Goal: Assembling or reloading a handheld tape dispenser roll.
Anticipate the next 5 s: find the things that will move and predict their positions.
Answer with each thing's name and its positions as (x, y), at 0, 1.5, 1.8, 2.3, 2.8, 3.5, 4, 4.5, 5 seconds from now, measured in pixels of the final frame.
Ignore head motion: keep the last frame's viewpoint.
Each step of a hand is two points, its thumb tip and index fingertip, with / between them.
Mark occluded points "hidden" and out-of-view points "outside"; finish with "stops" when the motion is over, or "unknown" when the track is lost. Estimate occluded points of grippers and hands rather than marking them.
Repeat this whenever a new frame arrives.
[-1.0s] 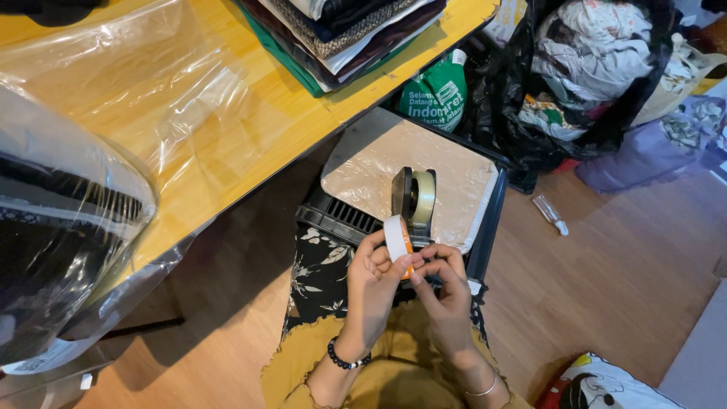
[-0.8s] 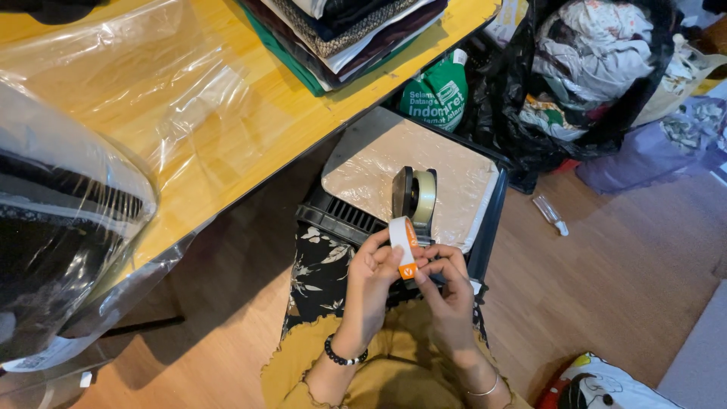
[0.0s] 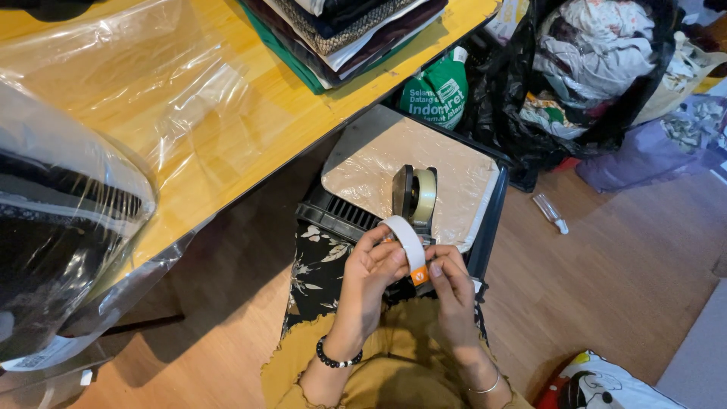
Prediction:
white tape roll with orange label: (406, 248) (418, 279) (418, 286) (422, 291) (427, 298) (446, 281) (433, 290) (433, 302) (432, 299)
left hand: (396, 249)/(394, 228) (401, 267)/(407, 234) (398, 264)/(410, 242) (406, 267)/(416, 250) (411, 277)/(424, 259) (388, 261)/(407, 271) (416, 291)/(447, 266) (420, 312)/(456, 296) (427, 306)/(458, 285)
right hand: (434, 264)/(426, 278) (440, 303)/(425, 306) (433, 307)/(426, 316) (438, 308)/(428, 318) (444, 311)/(434, 318) (448, 312)/(445, 305) (442, 333)/(439, 321) (452, 348)/(440, 332) (446, 345)/(440, 331)

